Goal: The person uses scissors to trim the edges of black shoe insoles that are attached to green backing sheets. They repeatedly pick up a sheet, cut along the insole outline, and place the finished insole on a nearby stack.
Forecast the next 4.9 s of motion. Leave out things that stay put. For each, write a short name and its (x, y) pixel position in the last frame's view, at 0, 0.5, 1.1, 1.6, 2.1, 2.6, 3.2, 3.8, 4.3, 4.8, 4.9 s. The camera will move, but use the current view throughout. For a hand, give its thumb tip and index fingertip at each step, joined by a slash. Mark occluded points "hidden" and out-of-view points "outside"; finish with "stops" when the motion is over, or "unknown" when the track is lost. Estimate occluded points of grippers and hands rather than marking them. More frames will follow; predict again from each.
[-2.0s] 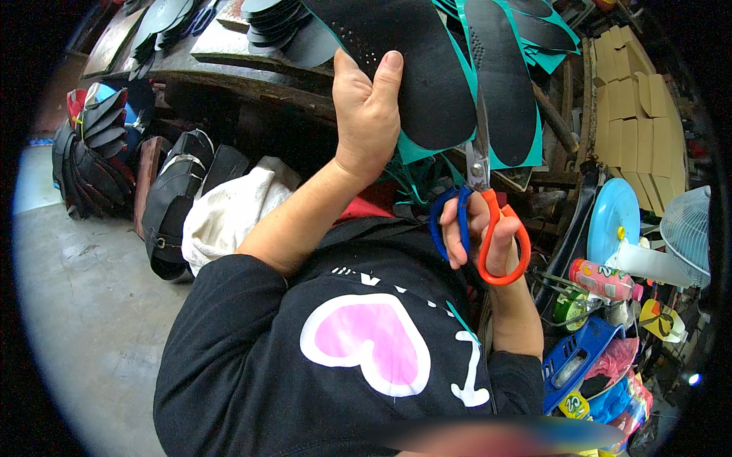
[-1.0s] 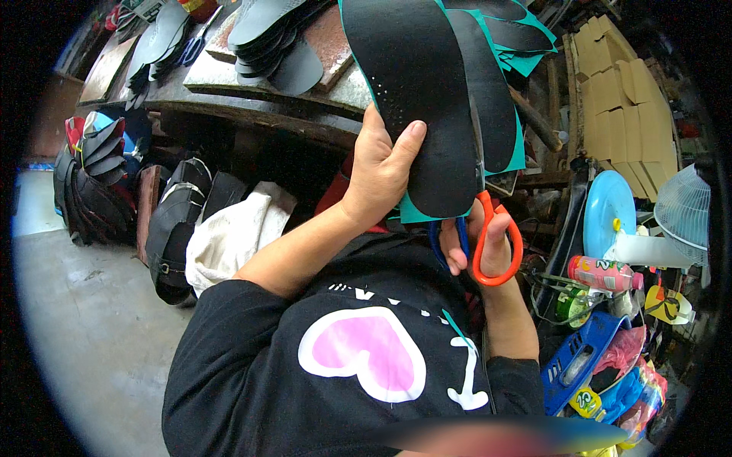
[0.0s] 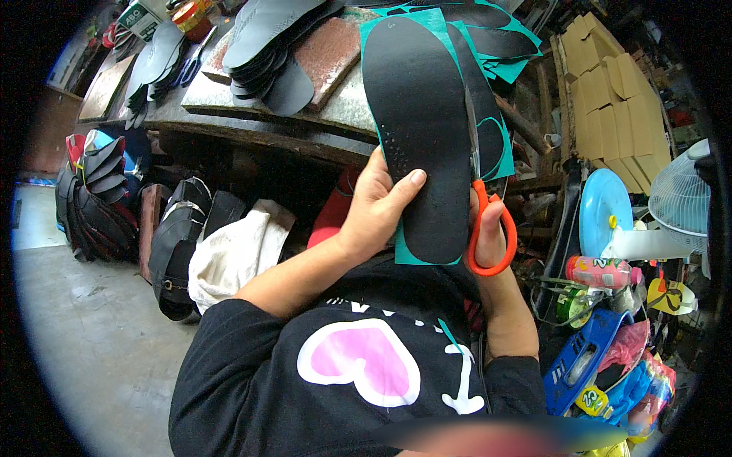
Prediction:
scissors with orange and blue handles: (478, 181) (466, 180) (473, 172) (478, 162) (491, 164) (493, 174) (504, 199) (478, 183) (480, 198) stops
black insole on green backing: (426, 139) (414, 156) (410, 159) (405, 141) (410, 162) (398, 177) (373, 181) (347, 109) (352, 90) (380, 101) (383, 105)
left hand: (422, 169)/(412, 132) (408, 124)/(388, 98) (418, 133)/(402, 101) (407, 91)/(412, 88) (426, 116)/(424, 118) (418, 145)/(411, 146) (282, 76)/(373, 103) (420, 137)/(416, 118) (412, 137)/(408, 126) (425, 164)/(423, 142) (427, 176)/(426, 149)
right hand: (509, 203)/(440, 178) (500, 203)/(429, 182) (517, 200)/(443, 208) (517, 191)/(454, 197) (533, 191)/(459, 197) (542, 201)/(464, 212) (548, 222)/(492, 242) (515, 217)/(447, 209) (522, 227)/(459, 235) (523, 229)/(450, 227) (523, 227)/(445, 227)

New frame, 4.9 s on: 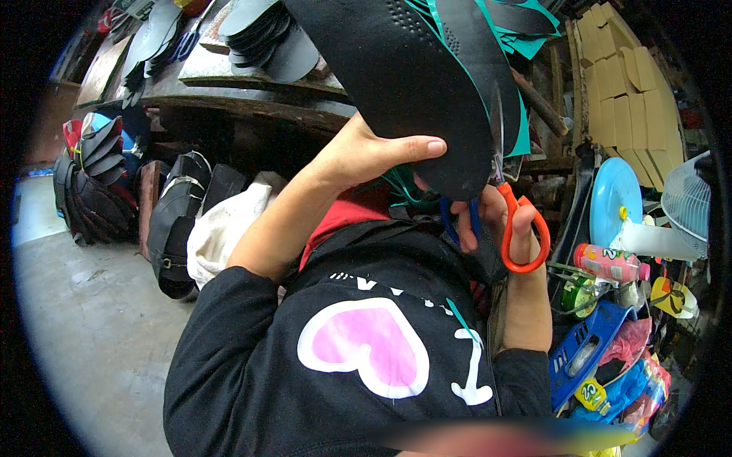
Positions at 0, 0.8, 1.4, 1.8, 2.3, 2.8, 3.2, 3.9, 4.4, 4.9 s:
scissors with orange and blue handles: (499, 178) (488, 177) (505, 171) (498, 164) (487, 158) (506, 143) (509, 122) (501, 150) (507, 155) (500, 169)
black insole on green backing: (395, 71) (406, 87) (438, 115) (433, 131) (430, 133) (457, 151) (440, 139) (384, 160) (414, 177) (374, 173)
left hand: (441, 148)/(440, 120) (388, 108)/(407, 55) (456, 122)/(440, 83) (449, 138)/(442, 106) (432, 70)/(437, 68) (453, 58)/(461, 66) (469, 55)/(466, 62) (462, 102)/(454, 101) (474, 114)/(470, 114) (455, 128)/(444, 118)
right hand: (541, 211)/(457, 204) (520, 213)/(474, 214) (539, 192)/(458, 171) (535, 193)/(456, 194) (527, 187)/(468, 182) (535, 170)/(464, 143) (559, 153)/(457, 140) (560, 182)/(473, 190) (558, 199)/(461, 169) (556, 209)/(469, 194)

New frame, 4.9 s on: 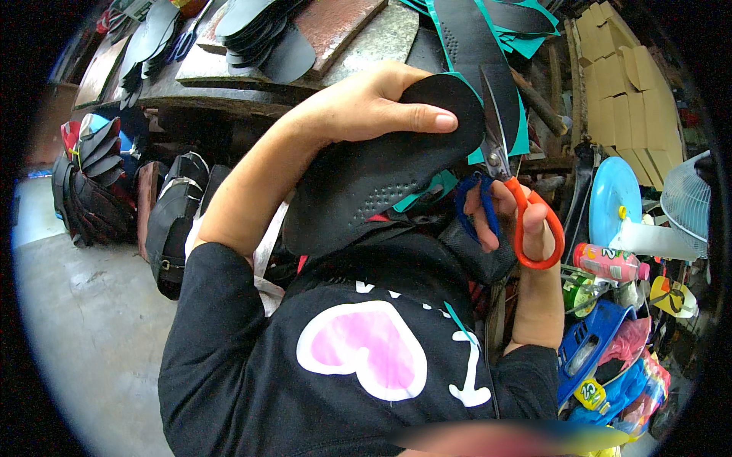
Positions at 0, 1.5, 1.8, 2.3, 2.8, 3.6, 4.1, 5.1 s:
scissors with orange and blue handles: (499, 169) (494, 158) (463, 176) (475, 154) (462, 168) (565, 132) (601, 182) (480, 185)
black insole on green backing: (372, 174) (334, 80) (318, 62) (304, 35) outside (252, 14) stops
black insole on green backing: (478, 59) (478, 59) (478, 59) (478, 59) (478, 59) (479, 97) (471, 61) (402, 56)
left hand: (453, 128)/(443, 118) (418, 106)/(419, 97) (409, 99)/(401, 88) (388, 106)/(383, 80) outside (518, 155)/(545, 104) (427, 96)/(421, 82) (429, 94)/(396, 67)
right hand: (555, 210)/(468, 195) (541, 197)/(459, 186) (500, 203)/(454, 211) (506, 179)/(454, 194) (468, 177)/(456, 195) (534, 166)/(543, 145) (609, 205)/(572, 182) (516, 227)/(449, 220)

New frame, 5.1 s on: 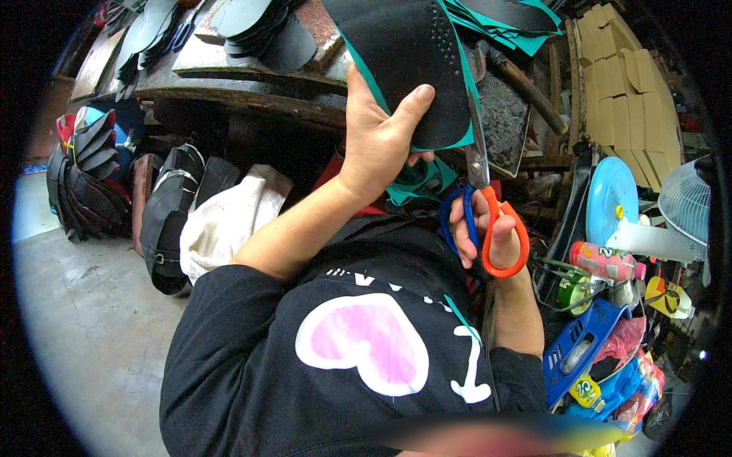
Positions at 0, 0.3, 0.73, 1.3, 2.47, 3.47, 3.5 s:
scissors with orange and blue handles: (480, 181) (486, 180) (492, 175) (499, 167) (499, 168) (501, 147) (501, 148)
black insole on green backing: (406, 48) (418, 56) (427, 67) (445, 82) (446, 127) (449, 139) (447, 138)
left hand: (432, 87)/(399, 60) (446, 107)/(408, 67) (455, 126)/(420, 83) (461, 152)/(432, 102) (449, 128)/(420, 80) (448, 104)/(424, 69) (448, 103)/(424, 66)
right hand: (517, 223)/(448, 215) (521, 222)/(450, 211) (527, 207)/(447, 198) (543, 203)/(449, 175) (524, 189)/(453, 154) (532, 183)/(455, 146) (531, 183)/(451, 151)

